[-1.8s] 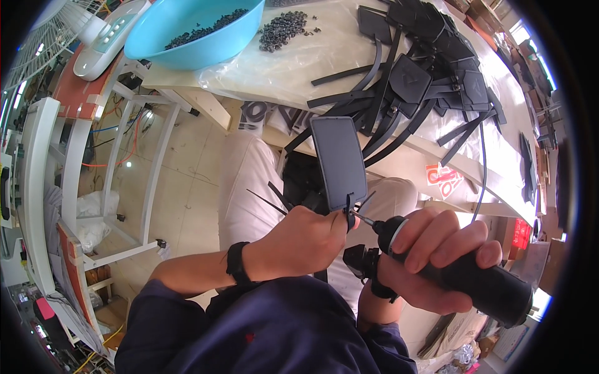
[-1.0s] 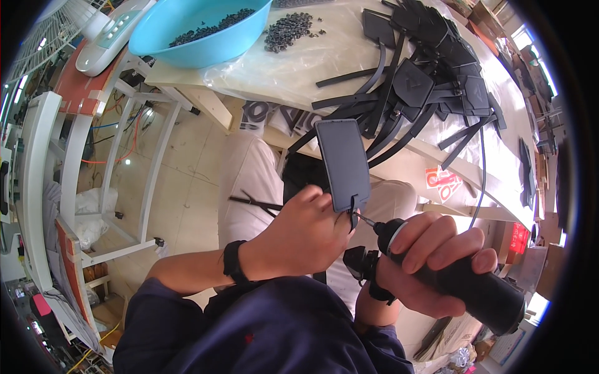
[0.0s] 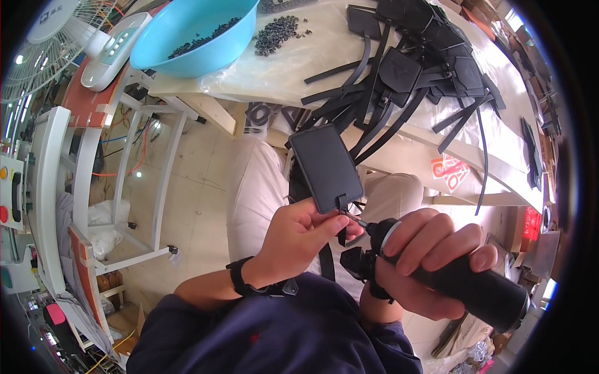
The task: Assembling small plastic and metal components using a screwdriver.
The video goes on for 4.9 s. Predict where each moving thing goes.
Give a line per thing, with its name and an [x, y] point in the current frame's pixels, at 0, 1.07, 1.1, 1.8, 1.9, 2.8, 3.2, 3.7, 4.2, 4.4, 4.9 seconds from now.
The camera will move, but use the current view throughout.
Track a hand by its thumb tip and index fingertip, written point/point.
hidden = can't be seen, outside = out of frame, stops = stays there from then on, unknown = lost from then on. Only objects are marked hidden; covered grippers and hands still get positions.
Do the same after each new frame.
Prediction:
black electric screwdriver: [447, 271] [430, 301] [427, 302] [416, 306] [416, 306] [463, 254] [480, 243] [486, 261] [469, 276] [465, 268] [462, 273]
black luggage tag with strap: [326, 168] [342, 169] [343, 168] [372, 173] [373, 174] hidden hidden hidden hidden hidden hidden
black luggage tag with strap: [400, 71] [400, 71] [400, 71] [400, 71] [400, 71] [400, 71] [408, 76] [392, 115] [395, 170] [391, 166] [402, 167]
left hand: [343, 219]/[350, 212] [344, 225]/[353, 219] [343, 226]/[353, 220] [344, 228]/[356, 224] [343, 228]/[356, 226] [368, 169]/[372, 158] [376, 94]/[381, 77] [375, 153]/[379, 160] [370, 212]/[378, 211] [367, 212]/[372, 210] [372, 208]/[371, 212]
right hand: [451, 325]/[485, 255] [406, 352]/[459, 296] [401, 354]/[456, 298] [382, 361]/[436, 309] [382, 362]/[434, 311] [448, 288]/[464, 235] [476, 271]/[477, 225] [493, 297]/[501, 243] [469, 320]/[491, 263] [462, 309]/[485, 253] [439, 321]/[478, 260]

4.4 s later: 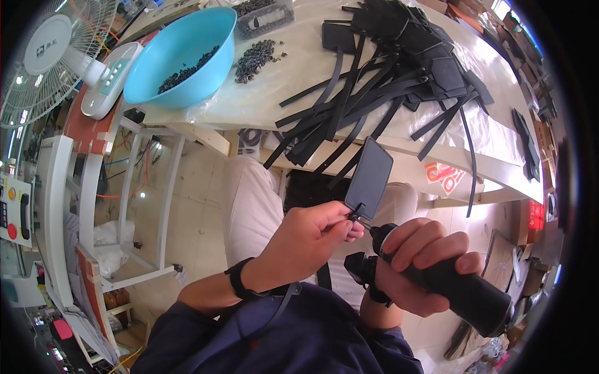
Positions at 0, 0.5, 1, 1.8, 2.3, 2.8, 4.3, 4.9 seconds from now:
black electric screwdriver: [442, 277] [437, 281] [431, 288] [448, 270] [456, 288] [441, 320] [431, 319] [434, 288]
black luggage tag with strap: [370, 179] [380, 178] [385, 187] hidden hidden hidden hidden hidden
black luggage tag with strap: [338, 37] [338, 37] [338, 37] [346, 35] [335, 54] [361, 160] [387, 189] [378, 185]
left hand: [348, 225]/[355, 222] [352, 221]/[352, 224] [352, 225]/[357, 221] [345, 45]/[327, 46] [311, 65]/[311, 60] [347, 221]/[357, 201] [354, 242]/[362, 230] [353, 225]/[358, 211]
right hand: [439, 318]/[465, 259] [414, 330]/[455, 268] [397, 333]/[439, 280] [428, 300]/[449, 248] [439, 319]/[463, 264] [427, 373]/[469, 318] outside/[455, 320] [413, 328]/[450, 271]

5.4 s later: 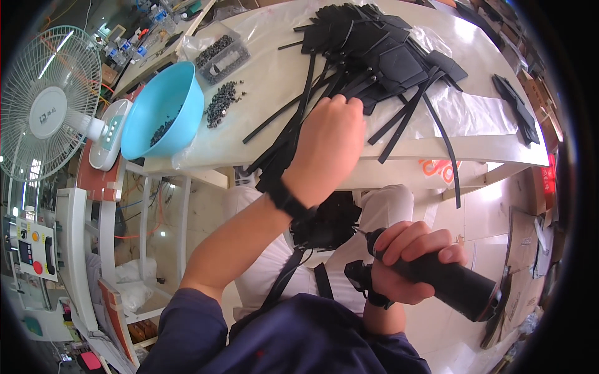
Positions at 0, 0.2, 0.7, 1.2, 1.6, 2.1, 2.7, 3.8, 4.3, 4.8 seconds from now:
black electric screwdriver: [432, 273] [438, 273] [434, 288] [434, 281] [449, 271] [428, 292] [413, 310] [405, 316] [446, 275] [457, 271]
black luggage tag with strap: [369, 101] [369, 101] [370, 102] [374, 113] [360, 140] [344, 208] [337, 223] [328, 254] hidden hidden
left hand: [358, 121]/[354, 115] [348, 118]/[347, 105] [341, 120]/[348, 108] [354, 123]/[349, 123] [329, 159]/[335, 162] [324, 228]/[331, 226] [320, 231]/[323, 232] [321, 241]/[320, 244] [378, 134]/[373, 122] [354, 69]/[352, 67]
right hand: [428, 307]/[446, 253] [425, 306]/[446, 255] [417, 316]/[440, 266] [420, 307]/[442, 258] [453, 312]/[470, 247] [434, 340]/[466, 276] [408, 363]/[445, 306] [395, 366]/[435, 316] [451, 309]/[467, 253] [461, 301]/[469, 248]

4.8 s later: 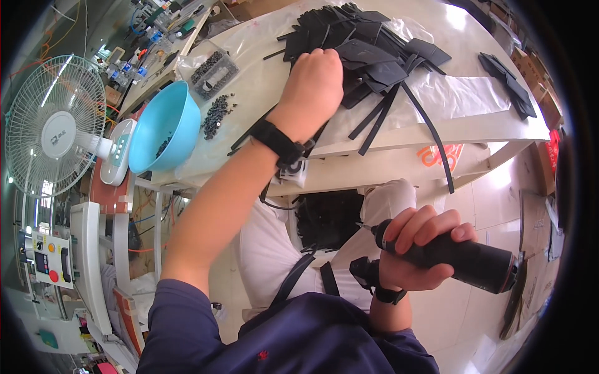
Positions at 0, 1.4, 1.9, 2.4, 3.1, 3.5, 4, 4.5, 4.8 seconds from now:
black electric screwdriver: [445, 254] [418, 262] [349, 284] [341, 295] [321, 320] [317, 325] [318, 325] [326, 317] [312, 315]
pair of black luggage tags: [360, 54] [287, 164] [301, 233] [310, 236] [305, 233] [306, 237] [309, 241] stops
left hand: [330, 69]/[329, 67] [258, 212]/[254, 242] [302, 260]/[307, 272] [311, 271]/[321, 264] [310, 270]/[318, 263] [309, 271]/[306, 281] [310, 276]/[303, 281] stops
right hand: [450, 286]/[457, 230] [434, 296]/[442, 229] [346, 315]/[365, 259] [337, 326]/[361, 273] [307, 354]/[328, 315] [301, 360]/[324, 324] [302, 363]/[319, 325] [319, 362]/[338, 317] [305, 357]/[320, 314]

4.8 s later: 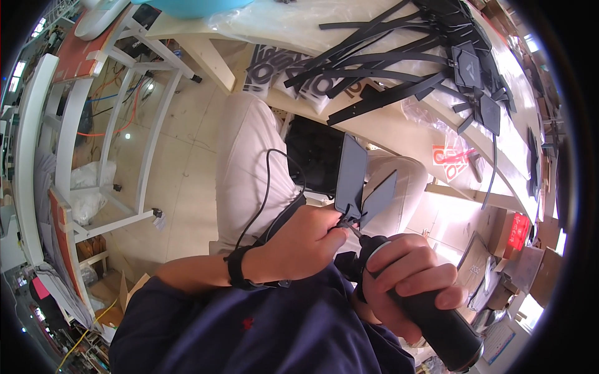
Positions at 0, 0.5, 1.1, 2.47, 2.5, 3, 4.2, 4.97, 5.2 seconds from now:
black electric screwdriver: [421, 299] [413, 303] [410, 304] [447, 281] [449, 281] [454, 282] [468, 247] [472, 239] [470, 263]
pair of black luggage tags: [362, 186] [376, 186] [379, 190] hidden hidden hidden hidden hidden hidden
bunch of three black luggage tags: hidden hidden hidden [486, 72] [486, 72] [475, 71] [450, 47] [408, 123] [386, 148]
left hand: [343, 231]/[331, 238] [346, 231]/[339, 239] [344, 233]/[345, 238] [446, 123]/[452, 112] [463, 100]/[470, 89] [451, 59]/[453, 48] [401, 58]/[403, 72] [368, 154]/[370, 170] [347, 168]/[354, 194]
right hand: [402, 349]/[444, 300] [392, 349]/[435, 304] [381, 354]/[428, 308] [420, 306]/[448, 266] [422, 306]/[449, 266] [431, 300]/[455, 262] [458, 257]/[468, 221] [480, 253]/[479, 217] [478, 289]/[484, 239]

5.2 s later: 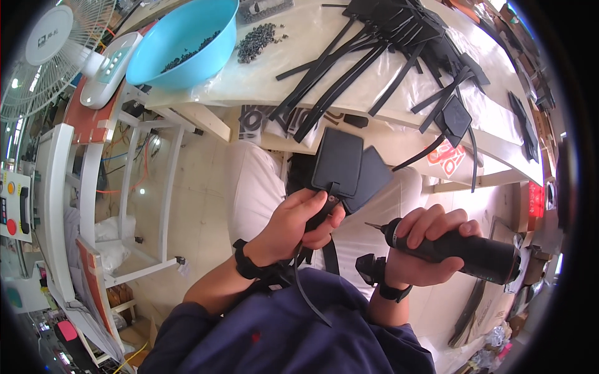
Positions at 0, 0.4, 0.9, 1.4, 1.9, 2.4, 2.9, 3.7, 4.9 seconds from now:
black electric screwdriver: [451, 250] [435, 270] [424, 278] [404, 291] [394, 301] [388, 304] [390, 302] [410, 289] [400, 293]
bunch of three black luggage tags: [348, 168] [352, 191] [353, 194] [349, 191] [355, 193] [357, 195] [359, 199] [351, 196] [367, 197]
left hand: [323, 192]/[335, 213] [339, 224]/[342, 246] [345, 239]/[344, 253] [345, 240]/[348, 247] [344, 243]/[347, 244] [341, 241]/[350, 238] [343, 245]/[346, 246] [344, 240]/[349, 248] [347, 244]/[352, 244]
right hand: [463, 273]/[465, 223] [446, 310]/[458, 247] [428, 322]/[451, 259] [392, 339]/[427, 285] [375, 350]/[415, 301] [367, 354]/[404, 307] [370, 352]/[409, 303] [401, 331]/[436, 280] [382, 340]/[418, 291]

